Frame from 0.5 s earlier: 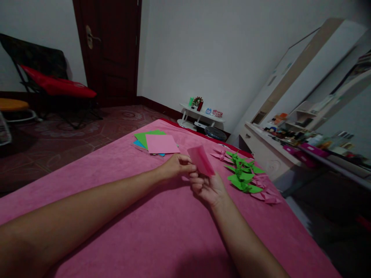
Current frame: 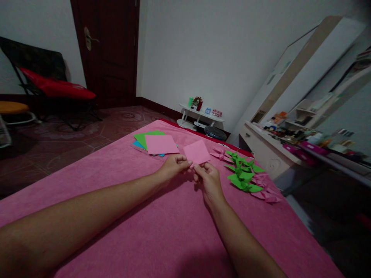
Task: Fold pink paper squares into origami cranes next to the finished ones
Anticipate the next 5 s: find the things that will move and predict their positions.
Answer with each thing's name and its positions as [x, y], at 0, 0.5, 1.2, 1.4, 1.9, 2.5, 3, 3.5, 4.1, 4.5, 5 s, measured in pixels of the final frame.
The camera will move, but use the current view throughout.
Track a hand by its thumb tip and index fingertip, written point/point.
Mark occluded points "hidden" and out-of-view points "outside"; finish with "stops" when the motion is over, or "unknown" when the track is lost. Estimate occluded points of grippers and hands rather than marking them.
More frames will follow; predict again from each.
folded pink origami paper: [197, 152] [196, 155] [197, 155] [198, 155] [196, 155] [194, 151] [193, 153] [194, 156] [193, 157] [192, 162] [187, 171]
left hand: [195, 163]/[192, 167] [195, 167]/[190, 172] [192, 166]/[188, 171] [191, 168]/[190, 174] [191, 170]/[185, 175] [191, 166]/[188, 173] [192, 167]/[190, 173] [178, 157]/[179, 161] [194, 168]/[191, 168] [192, 166]/[190, 166] [187, 167]/[190, 159]
right hand: [195, 164]/[196, 168] [200, 165]/[200, 170] [203, 163]/[202, 169] [205, 163]/[204, 169] [195, 170]/[196, 177] [209, 163]/[209, 165] [193, 165]/[195, 171] [196, 166]/[199, 174] [194, 167]/[197, 171] [205, 165]/[204, 164] [201, 167]/[199, 165]

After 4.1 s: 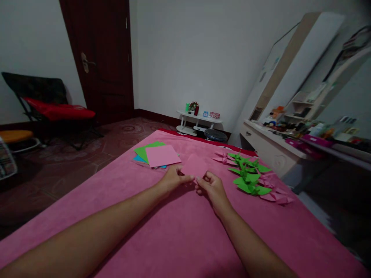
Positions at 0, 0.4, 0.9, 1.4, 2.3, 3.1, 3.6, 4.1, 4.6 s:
folded pink origami paper: [194, 166] [194, 171] [190, 181] [197, 203] [197, 216] [198, 216] [198, 214] [199, 207] [200, 207]
left hand: [196, 178]/[194, 178] [195, 176]/[192, 176] [190, 177]/[192, 168] [193, 198]/[197, 192] [189, 234]/[193, 216] [190, 228]/[194, 217] [191, 226]/[195, 217] [192, 217]/[196, 212] [192, 215]/[196, 215]
right hand: [197, 177]/[200, 180] [207, 173]/[207, 172] [204, 176]/[202, 173] [204, 199]/[208, 204] [212, 248]/[202, 216] [214, 241]/[204, 217] [212, 235]/[205, 218] [211, 225]/[206, 212] [209, 210]/[208, 217]

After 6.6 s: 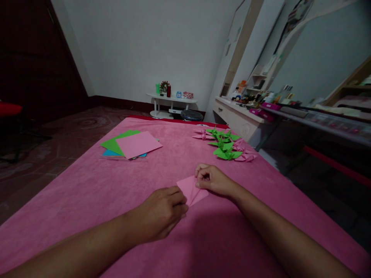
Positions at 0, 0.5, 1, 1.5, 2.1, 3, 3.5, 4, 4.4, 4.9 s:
folded pink origami paper: [191, 190] [191, 190] [191, 190] [192, 189] [192, 190] [193, 189] [194, 188] [194, 187] [197, 181] [201, 159]
right hand: [196, 186]/[202, 186] [196, 184]/[200, 186] [197, 185]/[203, 186] [197, 184]/[203, 186] [198, 185]/[203, 186] [197, 185]/[200, 183] [198, 186]/[196, 175] [197, 188]/[198, 179] [201, 179]/[206, 175] [206, 160]/[213, 159]

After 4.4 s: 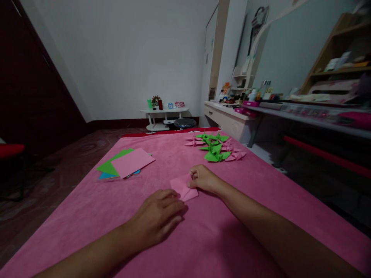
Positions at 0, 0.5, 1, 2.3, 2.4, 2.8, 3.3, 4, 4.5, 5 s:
folded pink origami paper: [184, 188] [183, 168] [179, 175] [175, 172] [174, 173] [174, 176] [177, 175] [172, 181] [170, 179] [174, 181]
left hand: [179, 216]/[185, 210] [184, 175]/[182, 182] [183, 180]/[181, 188] [180, 178]/[177, 193] [179, 177]/[178, 192] [178, 178]/[177, 193] [181, 180]/[178, 189] [171, 180]/[171, 180] [167, 172]/[165, 178] [169, 172]/[172, 177]
right hand: [190, 186]/[194, 181] [187, 167]/[195, 165] [182, 173]/[190, 169] [183, 172]/[189, 181] [182, 173]/[188, 182] unknown

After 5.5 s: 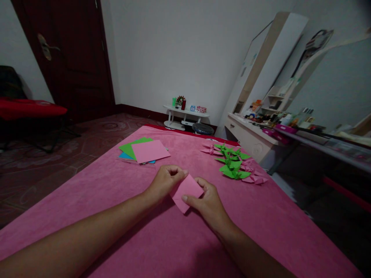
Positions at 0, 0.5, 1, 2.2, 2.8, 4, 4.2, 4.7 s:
folded pink origami paper: [187, 193] [173, 209] [181, 199] [182, 201] [179, 201] stops
left hand: [188, 171]/[182, 180] [191, 201]/[186, 203] [186, 197]/[190, 189] [177, 209]/[182, 199] [170, 196]/[181, 199] [172, 199]/[178, 198] stops
right hand: [182, 198]/[186, 187] [188, 195]/[190, 188] [193, 190]/[194, 188] [192, 199]/[189, 199] [186, 203]/[185, 206] [181, 200]/[181, 203] [183, 202]/[182, 204] [181, 200]/[181, 201]

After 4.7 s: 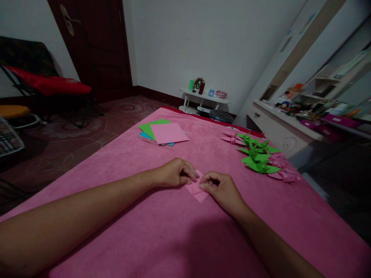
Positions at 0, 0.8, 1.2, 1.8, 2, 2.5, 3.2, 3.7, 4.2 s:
folded pink origami paper: [197, 186] [197, 187] [200, 187] [201, 186] [201, 187] [202, 186] [203, 187] [206, 172] [234, 147]
left hand: [192, 183]/[199, 183] [196, 184]/[197, 185] [196, 184]/[199, 186] [198, 186]/[199, 186] [198, 185]/[199, 186] [198, 185]/[199, 186] [199, 185]/[197, 188] [201, 168]/[198, 151] [240, 155]/[236, 165]
right hand: [202, 186]/[202, 186] [202, 186]/[199, 186] [205, 188]/[202, 184] [213, 188]/[211, 188] [213, 186]/[212, 188] [216, 188]/[216, 187] [212, 176]/[216, 187] [215, 172]/[220, 180] [243, 157]/[237, 165]

